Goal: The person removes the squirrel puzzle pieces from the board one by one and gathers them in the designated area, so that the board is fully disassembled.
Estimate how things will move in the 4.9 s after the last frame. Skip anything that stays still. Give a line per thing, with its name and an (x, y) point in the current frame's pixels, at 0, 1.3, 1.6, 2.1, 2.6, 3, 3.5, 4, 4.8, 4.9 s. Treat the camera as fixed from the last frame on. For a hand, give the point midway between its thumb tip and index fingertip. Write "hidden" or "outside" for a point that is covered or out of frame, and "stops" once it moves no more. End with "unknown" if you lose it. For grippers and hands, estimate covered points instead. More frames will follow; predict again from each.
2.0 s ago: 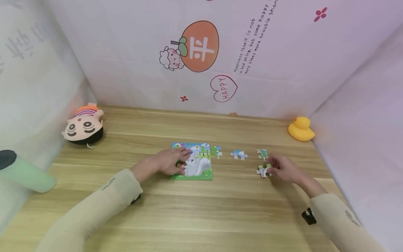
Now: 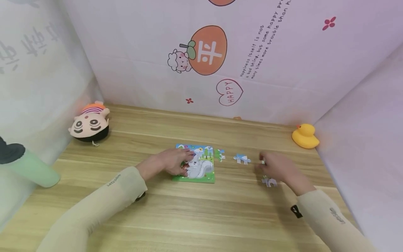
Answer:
puzzle piece with squirrel face: (195, 163) (195, 163) (195, 163) (192, 160) (193, 160) (195, 159) (223, 152) (244, 171) (244, 178) (244, 178)
left hand: (196, 167) (186, 162) stops
right hand: (262, 165) (195, 162) (195, 162) (195, 161) (195, 160) (198, 156) (227, 149) (249, 167) (247, 174) (247, 174)

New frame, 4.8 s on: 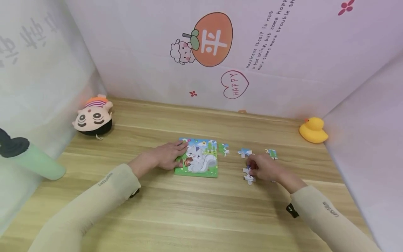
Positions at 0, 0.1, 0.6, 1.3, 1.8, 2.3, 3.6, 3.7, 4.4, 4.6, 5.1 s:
puzzle piece with green tree: hidden hidden hidden (182, 155) (182, 155) (183, 153) (184, 150) (192, 149) (225, 161) (225, 165) (223, 169)
right hand: (252, 170) (252, 170) (252, 169) (209, 153) (190, 159) (190, 160) (197, 149) (201, 147) (233, 162) (233, 165) (230, 168)

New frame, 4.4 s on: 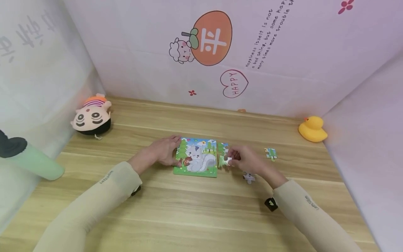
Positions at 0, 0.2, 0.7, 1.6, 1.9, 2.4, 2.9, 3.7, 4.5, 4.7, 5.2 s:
puzzle piece with green tree: (224, 161) (225, 165) (223, 169) hidden hidden hidden hidden hidden (227, 169) stops
corner puzzle piece with grass and white fur: (210, 171) (210, 171) (210, 171) (210, 171) (210, 171) (210, 171) (209, 171) (208, 167) (244, 166) (261, 172) (283, 205)
right hand: (232, 161) (232, 164) (229, 167) (214, 162) (210, 165) (210, 165) (210, 165) (209, 164) (246, 163) (263, 169) (285, 202)

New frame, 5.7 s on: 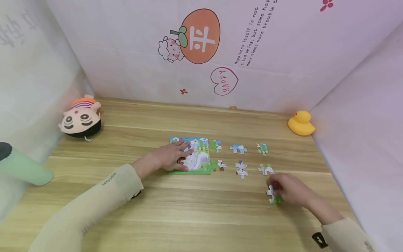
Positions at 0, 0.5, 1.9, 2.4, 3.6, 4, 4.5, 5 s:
puzzle piece with white squirrel body: (191, 167) (191, 167) (191, 167) (186, 167) (220, 173) (243, 171) (245, 195) (244, 193)
left hand: (194, 160) (195, 160) (187, 153) stops
right hand: (274, 191) (273, 189) (195, 160) (192, 166) (225, 173) (247, 172) (249, 193) (246, 189)

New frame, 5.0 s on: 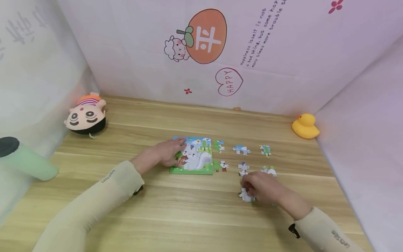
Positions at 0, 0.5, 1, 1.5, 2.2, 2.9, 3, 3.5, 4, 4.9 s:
green corner puzzle piece with brown basket: (178, 168) (178, 168) (178, 168) (177, 164) (177, 163) (181, 164) (188, 164) (220, 181) (223, 190) (222, 190)
right hand: (249, 191) (236, 177) (195, 164) (185, 167) (183, 166) (190, 159) (196, 159) (224, 176) (225, 186) (225, 187)

